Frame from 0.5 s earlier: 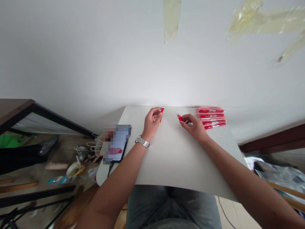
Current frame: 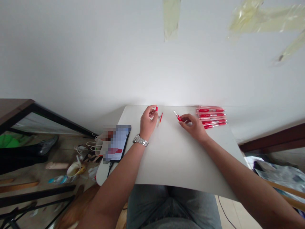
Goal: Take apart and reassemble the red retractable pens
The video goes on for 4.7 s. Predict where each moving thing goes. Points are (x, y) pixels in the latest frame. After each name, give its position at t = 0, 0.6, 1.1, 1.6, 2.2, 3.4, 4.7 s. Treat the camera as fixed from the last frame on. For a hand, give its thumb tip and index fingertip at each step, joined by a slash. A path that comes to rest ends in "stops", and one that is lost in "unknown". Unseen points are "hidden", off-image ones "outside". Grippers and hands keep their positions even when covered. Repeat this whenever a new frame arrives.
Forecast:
red rubber grip sleeve: (157, 109) (155, 116) (156, 118) (156, 118) (156, 118) hidden hidden
clear pen barrel: hidden hidden (151, 114) (148, 116) (157, 113) (164, 113) (168, 115)
left hand: (157, 112)/(157, 107) (155, 117)/(156, 117) (150, 116)/(150, 115) (149, 116)/(149, 116) (160, 113)/(160, 113) (164, 113)/(163, 113) (168, 116)/(167, 116)

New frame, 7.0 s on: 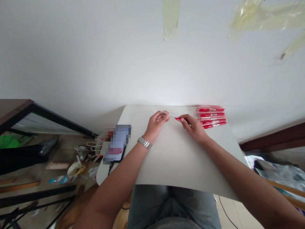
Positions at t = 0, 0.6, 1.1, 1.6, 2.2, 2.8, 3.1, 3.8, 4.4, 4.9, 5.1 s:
red rubber grip sleeve: hidden hidden hidden hidden (157, 116) (157, 116) (157, 116) (156, 109) (160, 111) stops
left hand: (169, 116)/(169, 115) (170, 116)/(169, 116) (170, 117)/(169, 116) (167, 115)/(168, 113) (154, 115)/(155, 112) (156, 118)/(156, 116) (157, 117)/(157, 117) (157, 111)/(159, 106) (160, 111)/(157, 109) (161, 111)/(158, 110) (162, 112)/(159, 110)

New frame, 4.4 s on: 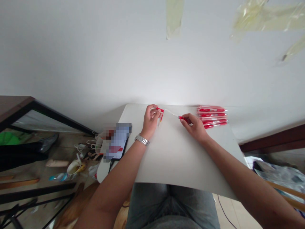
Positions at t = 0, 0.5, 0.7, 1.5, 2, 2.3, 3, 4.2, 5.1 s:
red rubber grip sleeve: (161, 110) (162, 110) (163, 111) (168, 114) (168, 114) (169, 111) (171, 110) (171, 111) (173, 109)
red ink refill: (162, 118) (162, 118) (162, 118) (162, 118) (162, 118) (162, 118) (162, 118) (163, 118) (161, 111)
left hand: (161, 110)/(158, 108) (162, 111)/(159, 109) (163, 111)/(160, 109) (168, 115)/(166, 113) (169, 115)/(166, 113) (162, 111)/(162, 110) (160, 115)/(160, 115) (160, 120)/(159, 121) (161, 116)/(161, 115)

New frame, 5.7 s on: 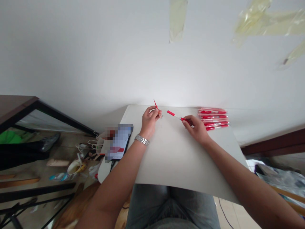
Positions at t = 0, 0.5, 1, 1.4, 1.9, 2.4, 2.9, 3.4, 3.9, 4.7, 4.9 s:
red ink refill: (157, 106) (153, 107) (153, 107) (153, 107) (153, 107) (155, 108) (159, 109) (162, 111) (169, 113) (173, 114) (173, 114)
left hand: (159, 110)/(156, 108) (157, 108)/(154, 109) (157, 108)/(154, 109) (157, 107)/(155, 109) (157, 107)/(154, 109) (159, 109)/(157, 110) (162, 111)/(160, 111) (166, 113)/(164, 113) (162, 111)/(162, 111) (157, 108)/(158, 109) (157, 109)/(157, 110)

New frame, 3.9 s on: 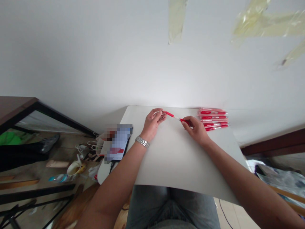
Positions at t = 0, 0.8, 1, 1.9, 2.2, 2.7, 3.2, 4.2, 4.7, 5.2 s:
small pen spring: hidden hidden (163, 116) (163, 116) (163, 116) (160, 115) (160, 116) (160, 109) (162, 111) (163, 111)
left hand: (162, 111)/(162, 111) (157, 109)/(157, 110) (157, 110)/(156, 111) (160, 119)/(162, 116) (161, 119)/(164, 116) (159, 118)/(161, 119) (161, 119)/(162, 119) (159, 110)/(158, 109) (161, 111)/(158, 110) (162, 112)/(159, 111)

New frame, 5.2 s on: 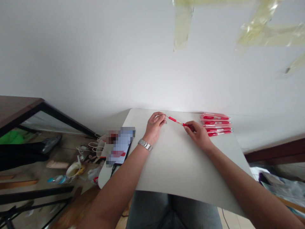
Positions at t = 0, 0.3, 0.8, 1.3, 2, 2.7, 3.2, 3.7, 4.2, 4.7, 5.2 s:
silver pen tip cone: (166, 123) (166, 123) (166, 123) (166, 123) (166, 123) (166, 123) (166, 123) (166, 123) (166, 122) (166, 119) (166, 116)
left hand: (165, 116)/(162, 115) (166, 116)/(163, 116) (166, 116)/(163, 115) (168, 118)/(165, 116) (169, 119)/(167, 117) (169, 119)/(167, 116) (164, 118)/(164, 117) (166, 124)/(167, 121) (166, 124)/(168, 123) (166, 121)/(168, 120) (166, 116)/(164, 115)

